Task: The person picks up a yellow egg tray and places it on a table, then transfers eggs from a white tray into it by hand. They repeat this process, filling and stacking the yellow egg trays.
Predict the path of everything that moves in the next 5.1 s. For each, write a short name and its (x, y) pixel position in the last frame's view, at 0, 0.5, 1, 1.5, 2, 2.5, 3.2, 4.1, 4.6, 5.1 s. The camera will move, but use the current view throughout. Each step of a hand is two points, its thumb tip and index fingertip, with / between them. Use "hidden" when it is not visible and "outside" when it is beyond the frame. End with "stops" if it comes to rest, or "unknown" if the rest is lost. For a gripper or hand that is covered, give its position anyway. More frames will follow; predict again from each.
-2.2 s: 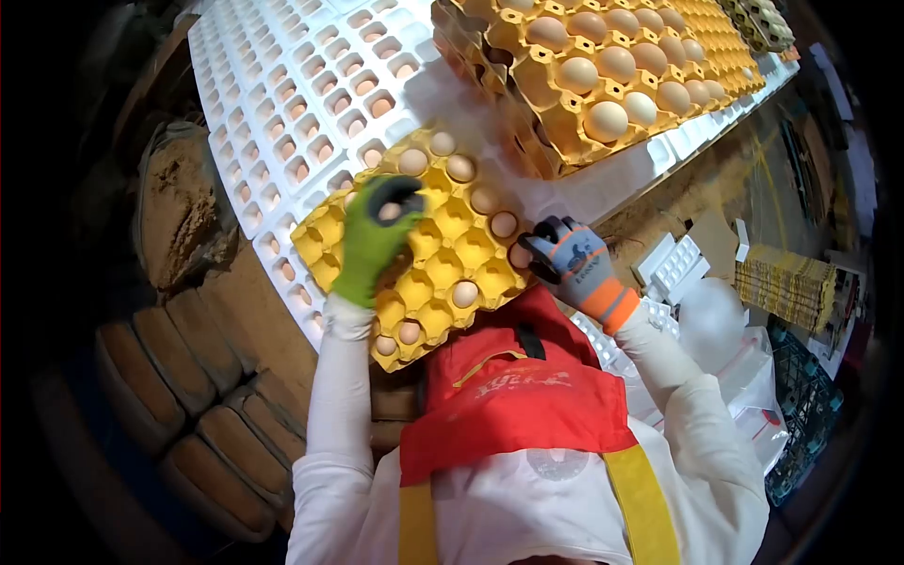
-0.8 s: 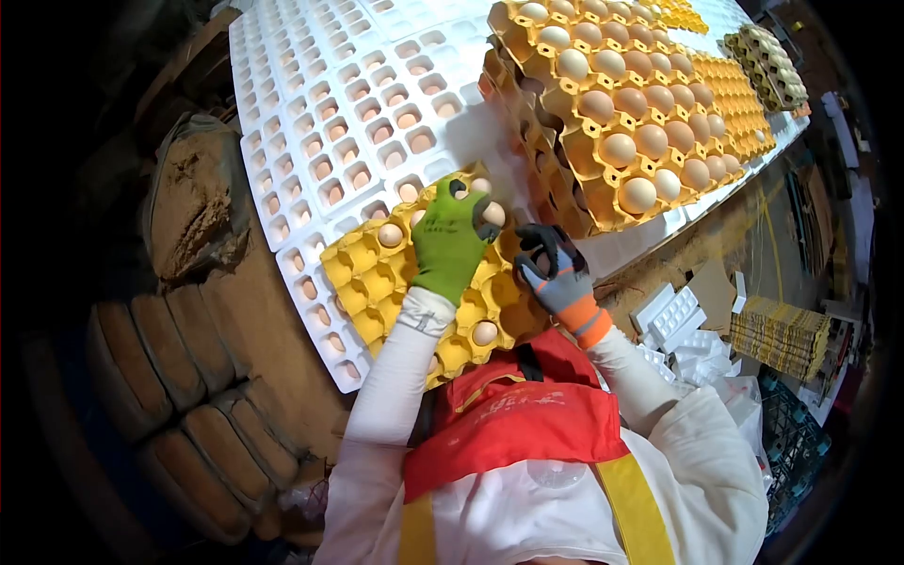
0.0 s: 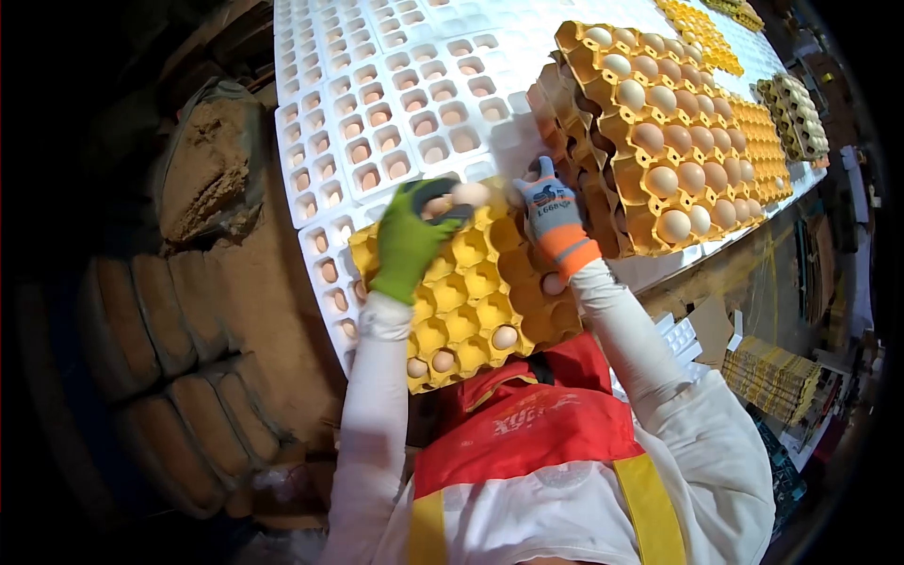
yellow egg tray: (466, 290) (466, 290) (466, 290) (466, 290) (466, 290) (466, 290) (466, 290) (467, 282) (465, 285) (436, 322)
pale egg: (517, 194) (512, 215) (606, 309) hidden hidden hidden hidden hidden hidden hidden
light brown egg: (554, 284) (554, 284) (554, 284) (554, 284) (554, 284) (554, 284) (549, 282) (697, 269) hidden hidden
handful of eggs: (455, 201) (317, 376) (379, 359) (414, 358) hidden hidden hidden hidden hidden hidden
left hand: (462, 216)/(449, 193) (330, 380)/(309, 367) (386, 356)/(374, 340) (420, 354)/(411, 330) (679, 273)/(682, 264) (680, 257)/(681, 244) (422, 245)/(406, 210) (388, 315)/(385, 302) (390, 315)/(389, 296) (365, 399)/(374, 359)
right hand: (532, 204)/(518, 186) (524, 232)/(523, 204) (607, 324)/(616, 304) (639, 278)/(648, 254) (710, 277)/(709, 269) (694, 290)/(692, 277) (562, 299)/(549, 268) (697, 271)/(706, 261) (708, 246)/(716, 236) (586, 369)/(568, 342)

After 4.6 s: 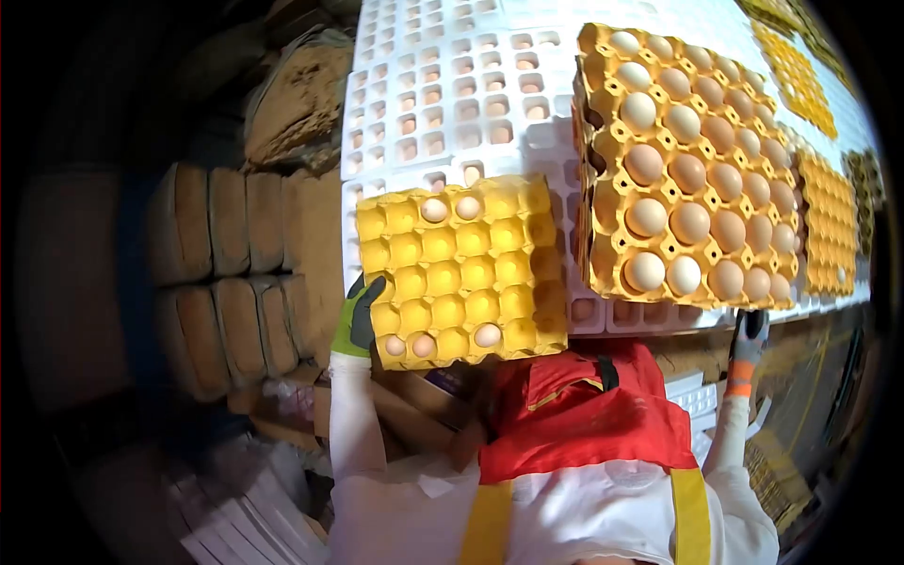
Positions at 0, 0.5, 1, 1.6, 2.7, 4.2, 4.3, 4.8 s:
yellow egg tray: (462, 273) (407, 298) (724, 221) (856, 204) (855, 168) (831, 92) (827, 93) (839, 120)
pale egg: (486, 335) (486, 335) (591, 340) (865, 201) hidden hidden hidden hidden
pair of pale eggs: (451, 209) (451, 209) (451, 209) (451, 209) (823, 92) hidden hidden hidden
pair of brown eggs: (410, 345) (410, 345) (410, 345) (410, 345) (410, 345) (852, 167) hidden (823, 116)
left hand: (380, 279)/(390, 262) (326, 341)/(349, 311) (227, 404)/(262, 264) (865, 215)/(850, 193) (857, 197)/(839, 176) (826, 111)/(809, 93) (818, 111)/(802, 93) (829, 140)/(807, 119)
right hand: (744, 315)/(757, 306) (520, 392)/(502, 358) (762, 475)/(797, 447) unknown

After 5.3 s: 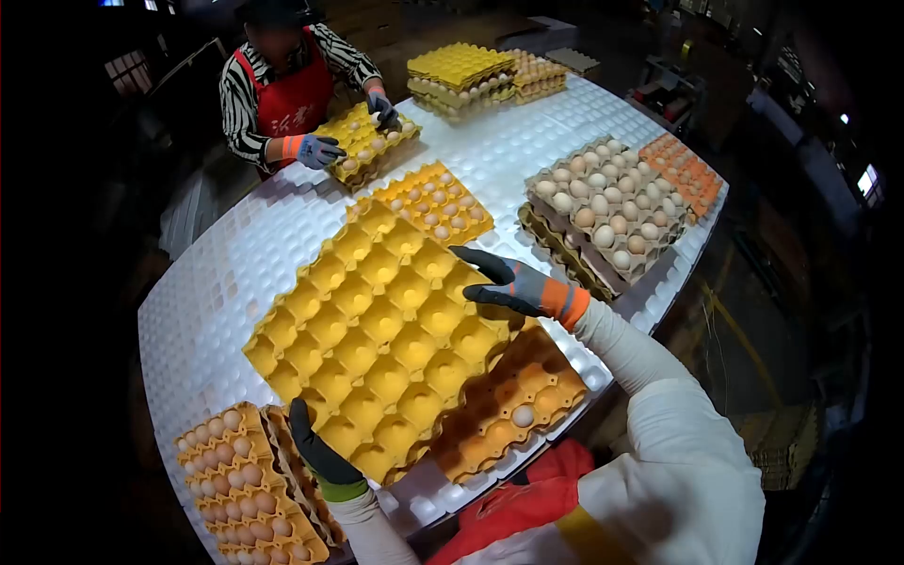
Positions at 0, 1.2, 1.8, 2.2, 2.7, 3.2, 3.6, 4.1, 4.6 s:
yellow egg tray: (381, 336) (632, 213) stops
orange tray with a single egg: (511, 398) (482, 367) (583, 163) (647, 159) (612, 209) stops
stack of orange egg trays: (251, 492) (251, 492) (251, 492) (251, 492) (276, 475) (282, 481) (275, 485) (281, 477) (324, 440)
left hand: (298, 406)/(312, 371) (453, 467)/(428, 447) (412, 455)/(404, 425) (365, 557)/(348, 529) (219, 532)/(214, 516) (225, 517)/(220, 503) (220, 509)/(217, 494) (227, 510)/(224, 494) (255, 476)/(258, 461)
right hand: (466, 297)/(454, 249) (544, 343)/(543, 331) (683, 202)/(675, 187) (712, 179)/(713, 171) (466, 364)/(486, 336) (494, 339)/(514, 323) (433, 365)/(433, 346) (354, 461)/(354, 448) (420, 435)/(415, 423)

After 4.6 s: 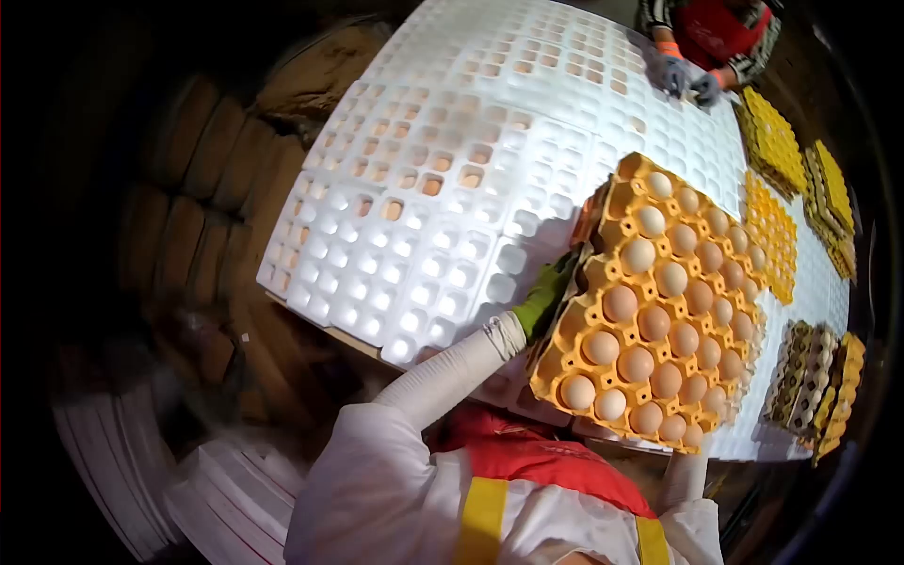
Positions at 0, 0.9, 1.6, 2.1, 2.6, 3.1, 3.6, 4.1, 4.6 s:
handful of eggs: hidden (602, 364) (644, 268) (380, 221) (328, 195) hidden hidden hidden hidden
handful of eggs: hidden (675, 406) (688, 290) (545, 397) (407, 210) hidden hidden hidden hidden
handful of eggs: hidden hidden hidden hidden hidden hidden hidden (652, 260) (680, 277)
handful of brown eggs: hidden hidden hidden hidden hidden hidden (686, 336) (755, 328) (756, 296)
left hand: (575, 270)/(583, 256) (602, 376)/(606, 338) (636, 321)/(670, 279) (388, 230)/(375, 212) (337, 202)/(331, 189) (334, 216)/(345, 201) (510, 216)/(535, 189) (647, 271)/(659, 243) (664, 310)/(685, 280)
right hand: (710, 385)/(704, 370) (656, 428)/(690, 397) (671, 348)/(685, 320) (522, 440)/(540, 378) (406, 214)/(410, 197) (380, 244)/(373, 229) (680, 354)/(700, 333) (757, 340)/(755, 298) (763, 295)/(757, 255)

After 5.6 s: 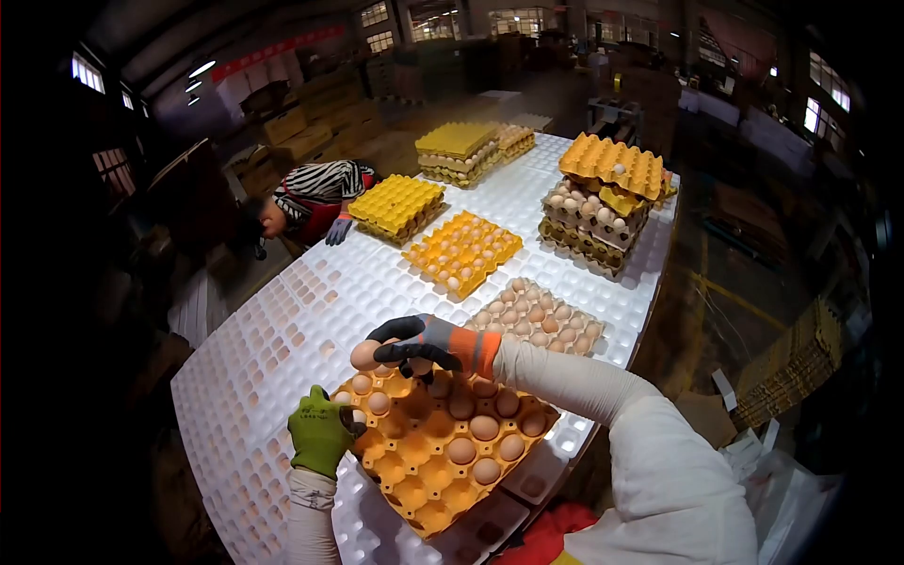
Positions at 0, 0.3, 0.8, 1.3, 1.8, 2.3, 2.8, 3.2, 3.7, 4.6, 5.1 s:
handful of eggs: (353, 417) (308, 511) outside outside hidden hidden hidden hidden hidden hidden hidden
handful of brown eggs: (384, 357) (326, 514) outside outside hidden hidden hidden hidden hidden hidden hidden
handful of brown eggs: hidden hidden hidden hidden hidden hidden hidden (467, 452) (428, 458) (488, 419) (417, 448)
handful of brown eggs: hidden hidden hidden hidden hidden hidden hidden (521, 404) (528, 414) (494, 383) (481, 387)
left hand: (357, 424)/(342, 410) (308, 526)/(307, 505) outside outside outside (340, 555)/(334, 541) (495, 475)/(480, 464) (477, 468)/(460, 459) (425, 456)/(410, 430) (502, 437)/(485, 422) (410, 447)/(407, 433)
right hand: (377, 355)/(369, 348) (320, 519)/(318, 501) outside outside outside (519, 457)/(497, 435) (521, 456)/(512, 436) (542, 428)/(524, 404) (538, 429)/(521, 412) (521, 407)/(506, 395) (498, 403)/(497, 396)

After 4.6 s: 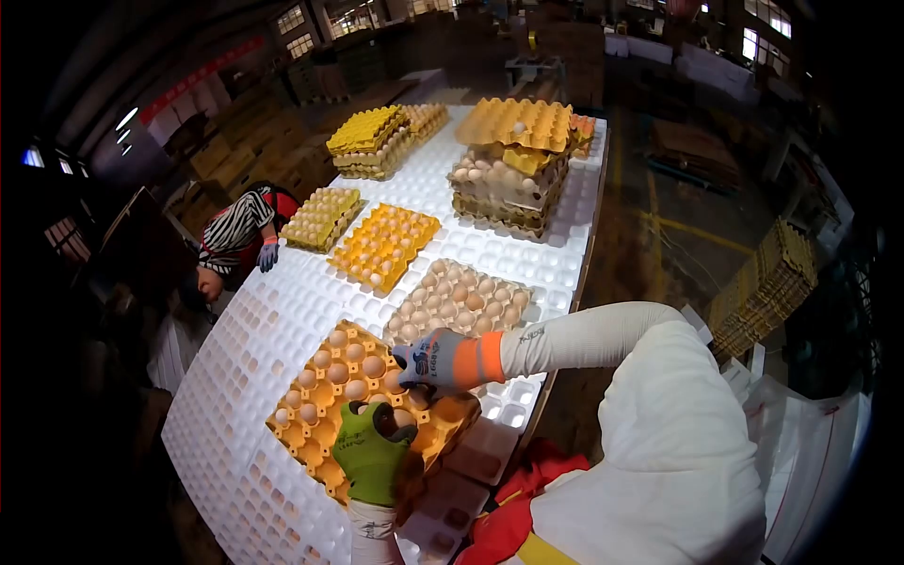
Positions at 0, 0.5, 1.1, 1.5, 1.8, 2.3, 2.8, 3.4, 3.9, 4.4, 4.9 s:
handful of brown eggs: (393, 414) (324, 450) (306, 525) outside outside hidden hidden hidden hidden hidden hidden
handful of brown eggs: (400, 376) (393, 380) (345, 479) outside outside outside outside hidden hidden hidden hidden
handful of eggs: hidden hidden hidden hidden hidden hidden hidden hidden (356, 398) (351, 385) (326, 494)
handful of brown eggs: hidden hidden hidden hidden hidden hidden hidden hidden (378, 339) (349, 349) (359, 326)
left hand: (411, 430)/(389, 417) (315, 450)/(315, 437) (282, 539)/(288, 507) outside outside outside outside outside (372, 406)/(347, 389) (354, 389)/(339, 378) (346, 380)/(330, 373)
right hand: (433, 395)/(415, 385) (414, 394)/(412, 386) (334, 472)/(336, 477) outside outside outside outside (353, 547)/(328, 532) (379, 363)/(357, 338) (361, 345)/(342, 332) (358, 319)/(350, 321)

